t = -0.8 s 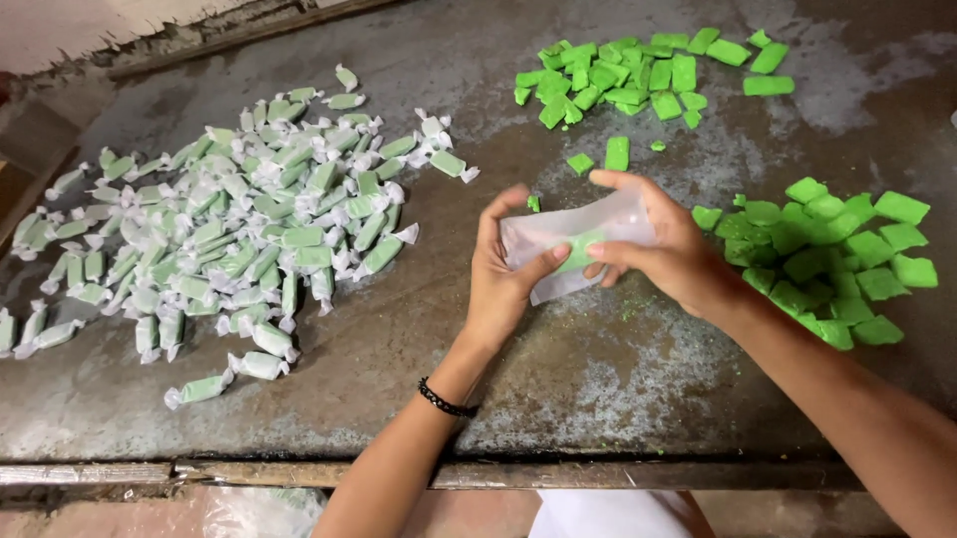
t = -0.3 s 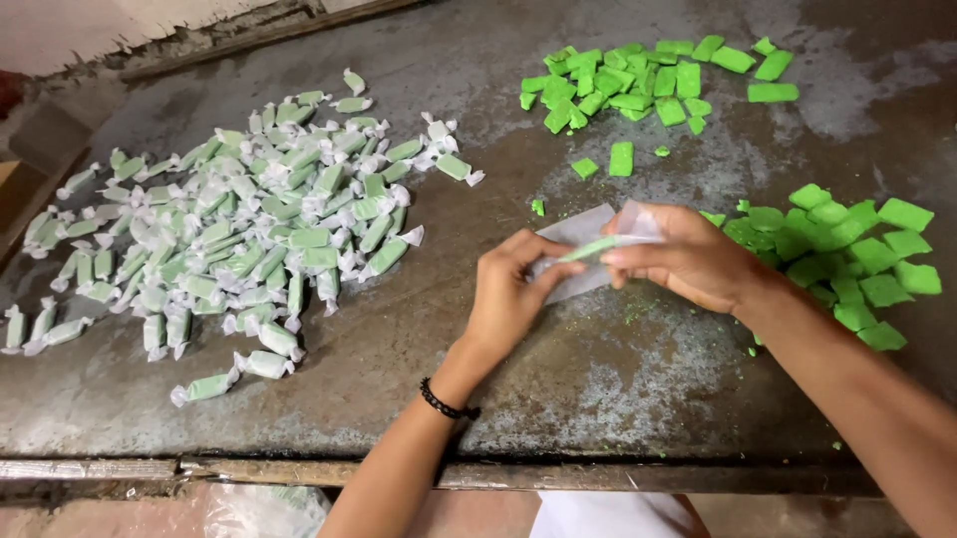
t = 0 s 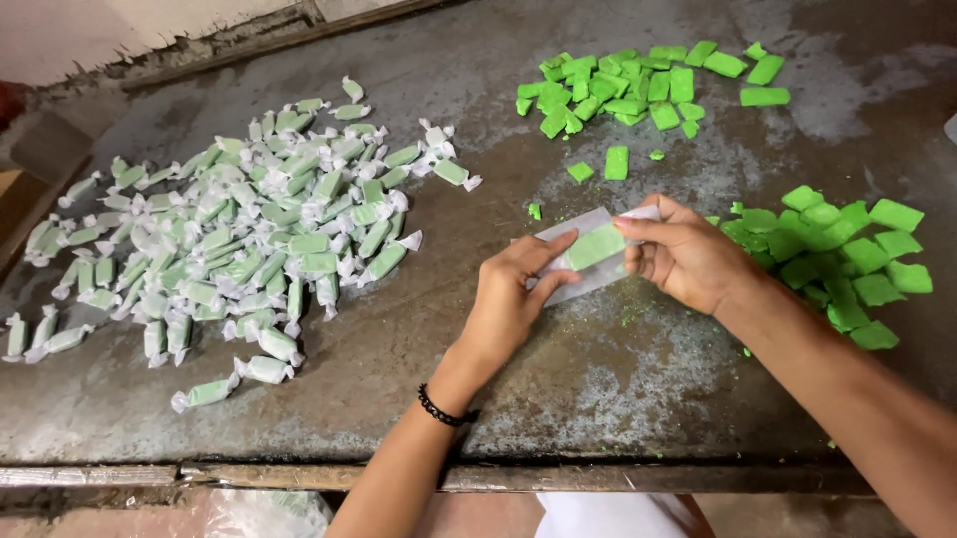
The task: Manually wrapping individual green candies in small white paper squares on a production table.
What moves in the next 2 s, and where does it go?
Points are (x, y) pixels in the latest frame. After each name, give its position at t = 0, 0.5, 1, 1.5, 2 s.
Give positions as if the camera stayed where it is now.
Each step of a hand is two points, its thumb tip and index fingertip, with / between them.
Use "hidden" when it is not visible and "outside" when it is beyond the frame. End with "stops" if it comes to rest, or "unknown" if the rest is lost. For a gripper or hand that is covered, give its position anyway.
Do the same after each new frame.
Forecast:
green candy piece: (595, 247) (614, 276) hidden hidden hidden
white paper square: (595, 244) (614, 276) hidden hidden hidden
white paper square: (577, 273) (577, 273) (577, 273) (759, 128) (817, 87)
green candy piece: (616, 163) (616, 163) (616, 163) (633, 157) (650, 151)
left hand: (581, 275)/(577, 243) (616, 317)/(587, 305) (539, 269)/(517, 258) (538, 201)/(530, 187) (619, 156)/(611, 163)
right hand: (620, 224)/(630, 222) (625, 249)/(632, 238) (638, 212)/(637, 208) (698, 157)/(708, 145) (772, 112)/(768, 110)

